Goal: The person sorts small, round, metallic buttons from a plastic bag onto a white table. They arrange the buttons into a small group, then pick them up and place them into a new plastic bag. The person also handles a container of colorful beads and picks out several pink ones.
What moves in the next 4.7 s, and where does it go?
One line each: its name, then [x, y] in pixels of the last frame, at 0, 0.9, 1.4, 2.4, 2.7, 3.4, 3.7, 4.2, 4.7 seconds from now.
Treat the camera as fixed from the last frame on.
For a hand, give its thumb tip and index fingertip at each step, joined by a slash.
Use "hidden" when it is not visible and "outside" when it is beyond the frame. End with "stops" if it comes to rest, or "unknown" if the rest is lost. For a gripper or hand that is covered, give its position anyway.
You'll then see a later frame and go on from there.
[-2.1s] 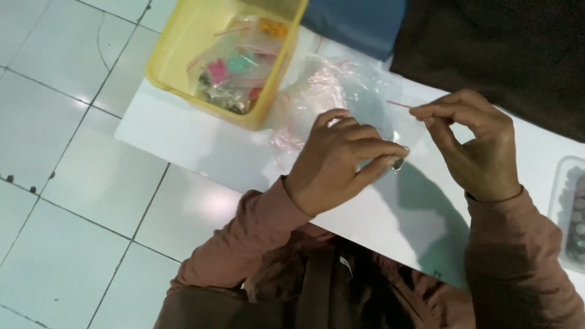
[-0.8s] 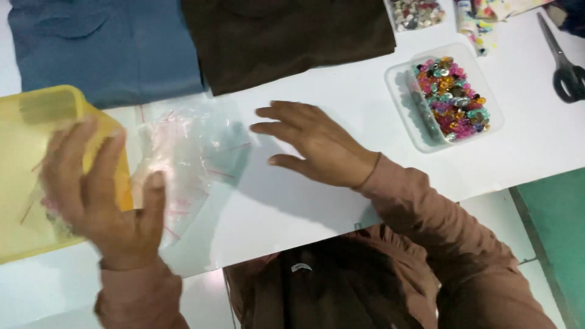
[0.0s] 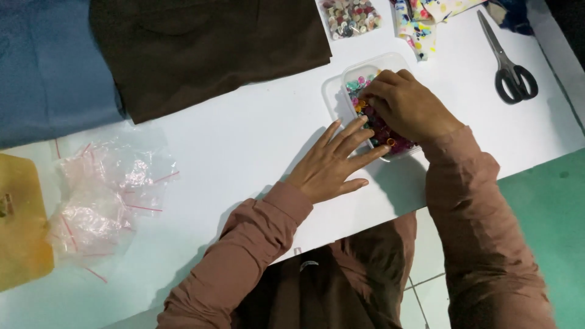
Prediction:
round silver button: hidden hidden hidden hidden hidden hidden [330, 123] [276, 146] [277, 146]
left hand: [369, 180]/[387, 147] [364, 180]/[388, 153] [362, 181]/[382, 157] [362, 180]/[388, 155] [370, 148]/[379, 125] [370, 105]/[376, 99] [333, 131]/[338, 117] [279, 152]/[285, 133] [287, 161]/[288, 131]
right hand: [371, 102]/[365, 94] [384, 93]/[365, 81] [388, 130]/[379, 115] [383, 134]/[376, 124] [388, 127]/[385, 117] [409, 119]/[398, 115] [362, 135]/[358, 128] [293, 146]/[284, 138] [295, 142]/[288, 135]

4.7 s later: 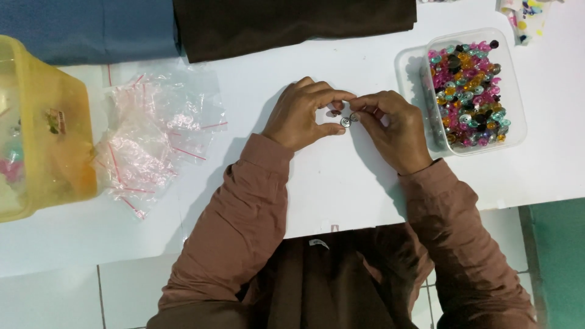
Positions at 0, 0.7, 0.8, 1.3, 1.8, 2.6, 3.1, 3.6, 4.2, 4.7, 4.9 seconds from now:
round silver button: hidden hidden hidden hidden hidden hidden [443, 103] [305, 101] [315, 113] [311, 109] [312, 110]
left hand: [342, 132]/[353, 99] [409, 130]/[420, 104] [444, 141]/[459, 126] [460, 120]/[468, 133] [443, 109]/[451, 125] [461, 107]/[463, 104] [436, 109]/[440, 100] [298, 92]/[297, 101] [318, 118]/[318, 110] [313, 113]/[319, 100] [311, 112]/[321, 97]
right hand: [357, 112]/[353, 104] [478, 109]/[467, 101] [466, 127]/[458, 109] [512, 118]/[501, 103] [489, 135]/[487, 131] [481, 125]/[467, 116] [478, 119]/[471, 115] [345, 91]/[346, 93] [339, 102]/[330, 97] [336, 111]/[330, 110] [335, 114]/[331, 110]

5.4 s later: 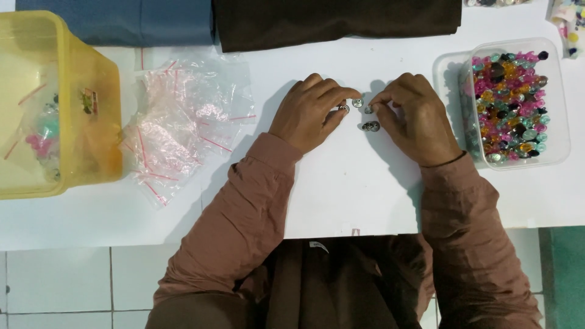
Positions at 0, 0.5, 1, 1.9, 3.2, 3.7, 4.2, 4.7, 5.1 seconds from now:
round silver button: [367, 127] [367, 127] [367, 127] [367, 127] [367, 127] [367, 127] [367, 127] [367, 127] [343, 114]
round silver button: [375, 126] [373, 121] [355, 119] [360, 108] [358, 113] [358, 113] [354, 116] stops
left hand: [343, 110]/[356, 96] [340, 104]/[355, 95] [354, 132]/[358, 101] [349, 109]/[345, 102] [355, 119]/[357, 94] [355, 120]/[357, 101] [353, 120]/[354, 105] [350, 122]/[358, 96] [348, 120]/[354, 95]
right hand: [377, 104]/[376, 102] [374, 133]/[374, 113] [359, 123]/[357, 112] [363, 113]/[362, 103] [372, 113]/[370, 94] [369, 114]/[369, 97] [368, 116]/[367, 100] stops

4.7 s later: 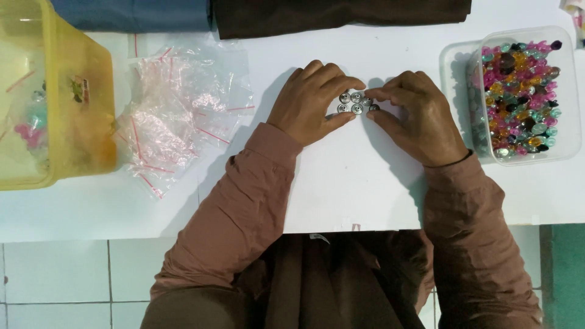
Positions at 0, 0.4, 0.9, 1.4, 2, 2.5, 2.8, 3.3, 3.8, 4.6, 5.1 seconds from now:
round silver button: [367, 101] [367, 103] [362, 104] [350, 99] stops
round silver button: [343, 109] [345, 106] [337, 113] [337, 113] [337, 113] [326, 108] [335, 104] stops
round silver button: [356, 97] [356, 97] [356, 97] [356, 97] [356, 97] [356, 97] [356, 97] [343, 99] stops
round silver button: [374, 108] [375, 106] [373, 105] [369, 103] stops
left hand: [352, 114]/[360, 87] [350, 112]/[357, 86] [349, 117]/[358, 86] [348, 124]/[356, 87] [359, 132]/[348, 96] [327, 111]/[323, 107] [334, 108]/[330, 101] [346, 117]/[342, 92] [346, 114]/[343, 89] [333, 113]/[330, 94] [334, 112]/[331, 98]
right hand: [371, 109]/[371, 92] [372, 107]/[369, 94] [370, 108]/[370, 96] [371, 118]/[371, 112] [377, 94]/[375, 87] [364, 103]/[363, 92] [365, 109]/[366, 94] [357, 108]/[357, 88] [356, 108]/[358, 90] [365, 107]/[367, 93] [369, 105]/[370, 95]

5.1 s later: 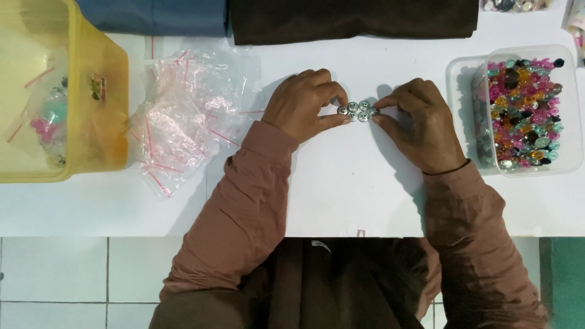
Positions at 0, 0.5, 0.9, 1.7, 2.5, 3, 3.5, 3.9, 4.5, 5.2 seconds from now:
left hand: [343, 120]/[341, 106] [350, 122]/[350, 94] [353, 121]/[351, 102] [350, 122]/[353, 100] [351, 123]/[354, 102] [350, 121]/[350, 113] [350, 120]/[354, 102] [348, 121]/[352, 104] [344, 115]/[350, 105] [341, 115]/[341, 113]
right hand: [377, 115]/[379, 105] [362, 121]/[371, 98] [361, 120]/[365, 100] [364, 120]/[364, 114] [365, 118]/[367, 102] [366, 120]/[365, 113] [375, 117]/[372, 101] [370, 117]/[367, 100] [375, 114]/[369, 101] [374, 115]/[376, 109]

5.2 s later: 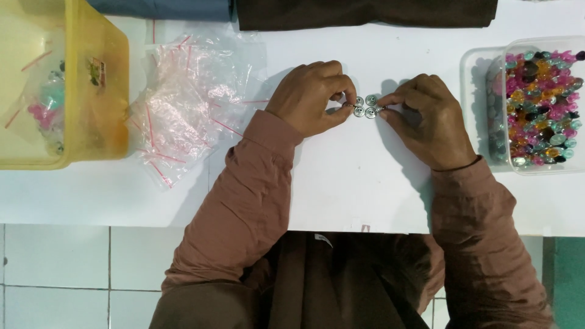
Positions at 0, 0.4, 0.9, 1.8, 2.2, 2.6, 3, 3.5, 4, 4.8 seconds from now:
left hand: [348, 107]/[348, 104] [349, 107]/[353, 101] [362, 115]/[359, 96] [347, 109]/[347, 96] [348, 110]/[345, 101] [347, 108]/[349, 96] [389, 99]/[399, 73] [498, 165]/[518, 153] [487, 162]/[517, 155] [486, 167]/[517, 156]
right hand: [383, 108]/[385, 101] [382, 112]/[382, 98] [373, 115]/[376, 89] [382, 108]/[383, 96] [382, 108]/[382, 96] [388, 102]/[387, 93] [432, 113]/[437, 95] [564, 105]/[549, 78] [539, 90]/[532, 64] [519, 115]/[520, 103]

